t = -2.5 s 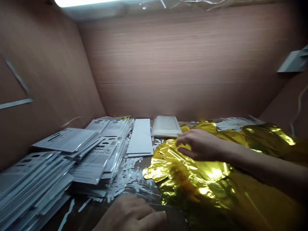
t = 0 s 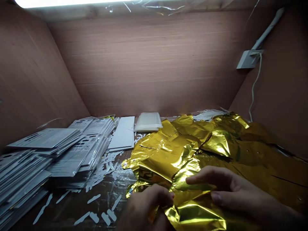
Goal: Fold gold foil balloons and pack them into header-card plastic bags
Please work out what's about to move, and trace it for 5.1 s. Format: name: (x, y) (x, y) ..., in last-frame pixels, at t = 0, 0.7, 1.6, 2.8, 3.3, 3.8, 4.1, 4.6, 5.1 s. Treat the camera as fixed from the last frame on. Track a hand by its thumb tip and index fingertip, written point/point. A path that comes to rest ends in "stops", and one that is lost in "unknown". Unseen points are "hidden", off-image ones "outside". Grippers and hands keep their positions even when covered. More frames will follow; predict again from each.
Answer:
gold foil balloon: (178, 183) (171, 175) (174, 181) (167, 163) (166, 166) (166, 165) (165, 164) (165, 164) (163, 165)
right hand: (215, 198)/(197, 178) (191, 182)/(184, 159) (198, 176)/(199, 175) (169, 166)/(162, 158) (170, 170)/(165, 163) unknown

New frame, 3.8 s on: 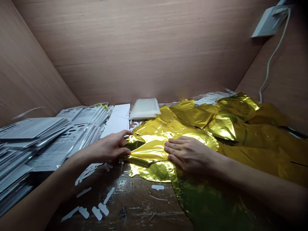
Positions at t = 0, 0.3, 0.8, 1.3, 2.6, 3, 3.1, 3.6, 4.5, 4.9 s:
gold foil balloon: (164, 153) (163, 152) (162, 153) (160, 154) (163, 149) (160, 148) (159, 148) (159, 149) (157, 153) (162, 156)
left hand: (131, 150)/(134, 137) (127, 154)/(133, 137) (138, 178)/(152, 163) (111, 179)/(120, 170) (125, 151)/(123, 146) (120, 145)/(114, 136) (120, 147)/(113, 138) (116, 151)/(110, 143) (137, 165)/(142, 158) (139, 172)/(147, 173)

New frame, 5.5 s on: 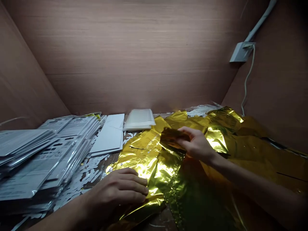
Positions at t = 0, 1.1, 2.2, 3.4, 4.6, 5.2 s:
gold foil balloon: (156, 173) (157, 173) (163, 169) (154, 176) (151, 145) (168, 135)
white printed header card: (110, 133) (110, 133) (110, 133) (110, 133) (110, 133) (96, 96)
left hand: (139, 206)/(157, 204) (154, 168)/(149, 169) (159, 175)/(161, 173) (150, 177)/(152, 185) (111, 152)/(109, 152) (67, 117)/(67, 114)
right hand: (175, 141)/(172, 139) (166, 173)/(162, 179) (166, 172)/(162, 144) (168, 188)/(147, 182) (150, 144)/(154, 143) (166, 135)/(170, 133)

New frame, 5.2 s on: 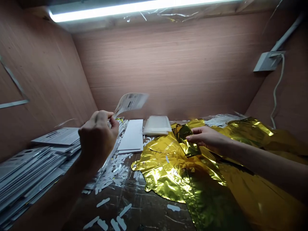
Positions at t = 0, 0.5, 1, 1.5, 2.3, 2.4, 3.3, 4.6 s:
gold foil balloon: (187, 140) (198, 156) (174, 182) (174, 189) (173, 187) (173, 187) (174, 187) hidden
white printed header card: (129, 104) (168, 165) (163, 154) (163, 154) (163, 154) (163, 154) (164, 158) (174, 184)
left hand: (115, 119)/(114, 117) (183, 211)/(179, 212) (182, 199)/(174, 168) (174, 193)/(171, 169) (173, 192)/(171, 172) (174, 191)/(171, 172) (180, 207)/(174, 178) (176, 202)/(185, 190)
right hand: (185, 140)/(188, 139) (197, 154)/(198, 152) (173, 182)/(171, 161) (175, 176)/(172, 172) (167, 165)/(161, 164) (167, 165)/(160, 163) (173, 155)/(171, 145) (180, 177)/(182, 176)

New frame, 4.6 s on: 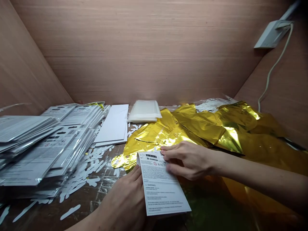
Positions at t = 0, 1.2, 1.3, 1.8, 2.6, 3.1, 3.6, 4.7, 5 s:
white printed header card: (161, 183) (152, 159) (151, 150) (159, 167) (190, 117) (184, 124) (175, 137) (170, 151) (167, 152)
clear plastic bag: hidden hidden hidden hidden (147, 108) (131, 93) (128, 97) (129, 128) (128, 141)
left hand: (163, 204)/(173, 187) (136, 141)/(137, 142) (133, 137)/(135, 138) (136, 157)/(144, 156) (141, 108)/(134, 107) (132, 95)/(128, 96) (130, 96)/(128, 98) (136, 135)/(138, 129) (143, 142)/(142, 132)
right hand: (168, 171)/(170, 169) (159, 154)/(154, 135) (162, 149)/(160, 150) (171, 160)/(182, 168) (194, 120)/(193, 129) (188, 126)/(187, 135) (179, 136)/(181, 144) (180, 145)/(181, 155) (177, 147)/(178, 157)

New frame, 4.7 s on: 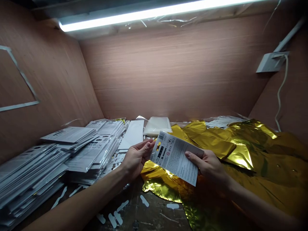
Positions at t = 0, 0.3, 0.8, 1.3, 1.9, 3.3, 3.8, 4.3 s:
white printed header card: (177, 158) (176, 158) (166, 152) (167, 148) (166, 149) (188, 172) (178, 174) (167, 179)
clear plastic bag: (147, 138) (147, 147) (154, 153) (163, 150) (166, 149) (192, 174) (182, 179) (171, 186)
left hand: (151, 144)/(152, 140) (156, 149)/(155, 142) (156, 148)/(154, 144) (157, 147)/(158, 146) (158, 148)/(156, 144) (159, 153)/(162, 153) (151, 157)/(152, 152) (87, 139)/(90, 133)
right hand: (185, 153)/(188, 164) (182, 155)/(185, 165) (178, 160)/(178, 169) (175, 156)/(177, 166) (174, 161)/(174, 174) unknown

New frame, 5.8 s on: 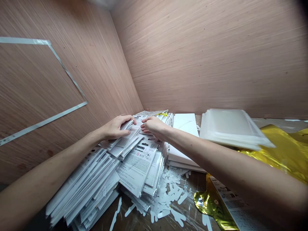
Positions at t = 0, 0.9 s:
left hand: (129, 132)/(135, 126) (143, 130)/(144, 121)
right hand: (140, 127)/(140, 122) (254, 139)/(235, 135)

